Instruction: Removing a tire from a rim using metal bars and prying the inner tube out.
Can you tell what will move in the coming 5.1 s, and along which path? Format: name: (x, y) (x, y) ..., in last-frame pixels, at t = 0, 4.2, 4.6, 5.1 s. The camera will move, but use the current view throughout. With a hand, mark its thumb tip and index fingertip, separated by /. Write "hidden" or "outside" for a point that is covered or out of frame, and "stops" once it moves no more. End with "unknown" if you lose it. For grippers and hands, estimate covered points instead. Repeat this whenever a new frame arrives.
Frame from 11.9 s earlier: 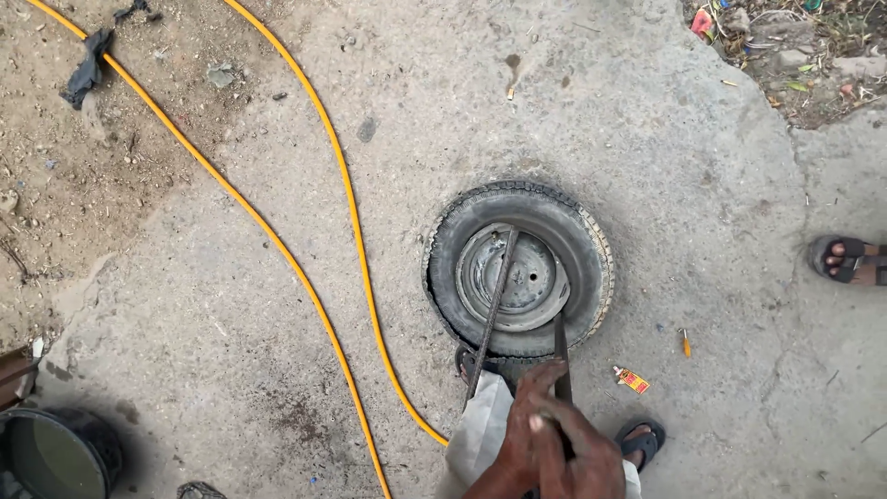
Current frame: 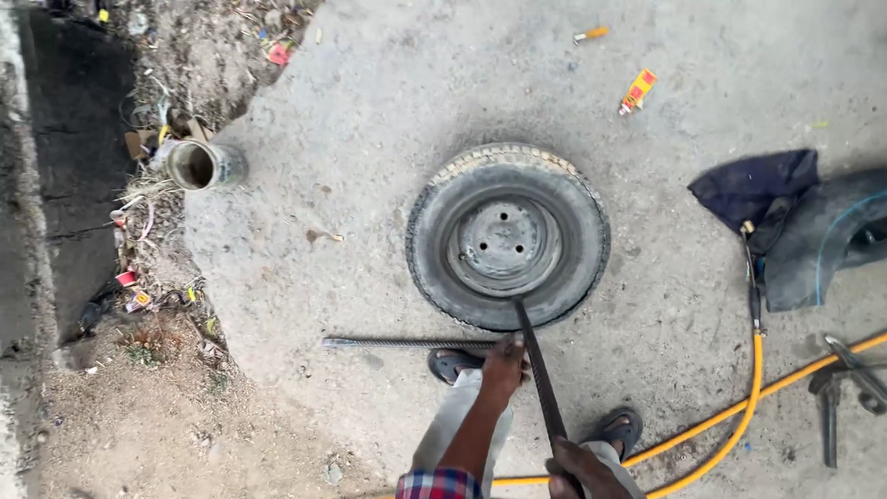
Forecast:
long metal pry bar: (546, 395) (285, 186) stops

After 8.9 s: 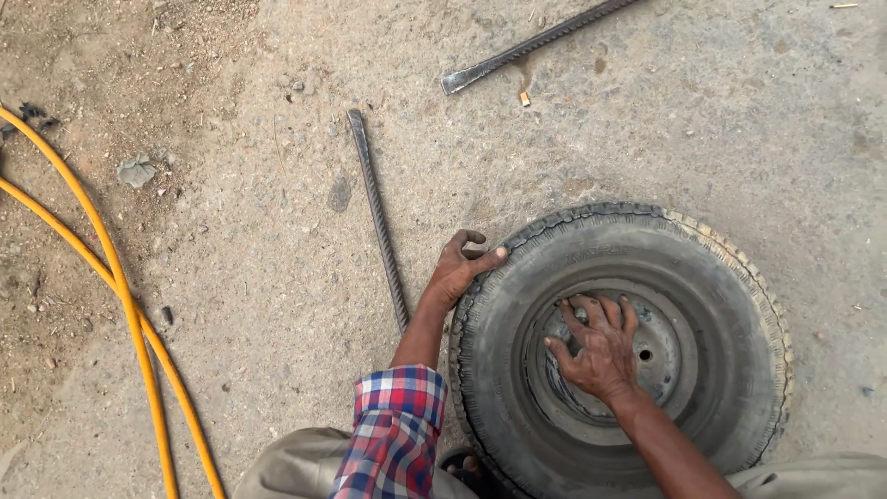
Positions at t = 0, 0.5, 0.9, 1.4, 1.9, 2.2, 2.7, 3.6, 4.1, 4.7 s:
black tire on metal rim: (619, 355) (611, 349) (600, 324) (616, 334) (631, 343) (628, 344) (617, 347) (626, 347) (619, 345) (623, 353)
small yellow-handled valve tool: hidden hidden outside outside (748, 260) (598, 286) (588, 286) (593, 286) (588, 292) (585, 299)
left hand: (507, 254)/(483, 237) (500, 244)/(467, 230) (494, 218)/(475, 221) (485, 226)/(467, 233) (507, 229)/(490, 238) (503, 229)/(488, 238) (501, 229)/(485, 239) (502, 229)/(487, 237) (501, 236)/(479, 236) (506, 242)/(494, 243)
right hand: (548, 341)/(566, 308) (560, 319)/(573, 285) outside outside (762, 284)/(749, 266) (598, 295)/(598, 284) (588, 291)/(592, 284) (588, 294)/(593, 279) (600, 297)/(607, 286) (597, 303)/(596, 299)

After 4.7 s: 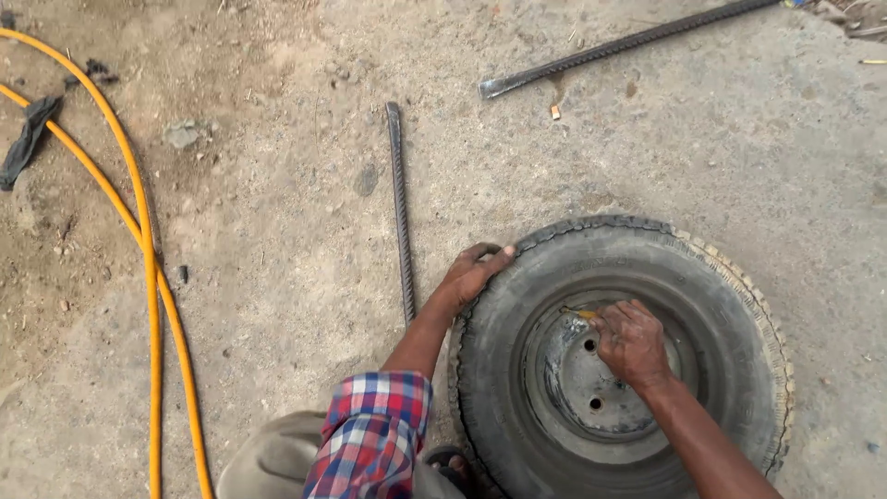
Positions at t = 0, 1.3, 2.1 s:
black tire on metal rim: (619, 371) (628, 384) (631, 393)
small yellow-handled valve tool: (586, 315) (567, 330) (586, 350)
left hand: (517, 248)/(502, 251) (479, 307)/(470, 304) (491, 299)/(478, 289)
right hand: (598, 320)/(598, 315) (573, 333)/(574, 324) (591, 366)/(597, 349)

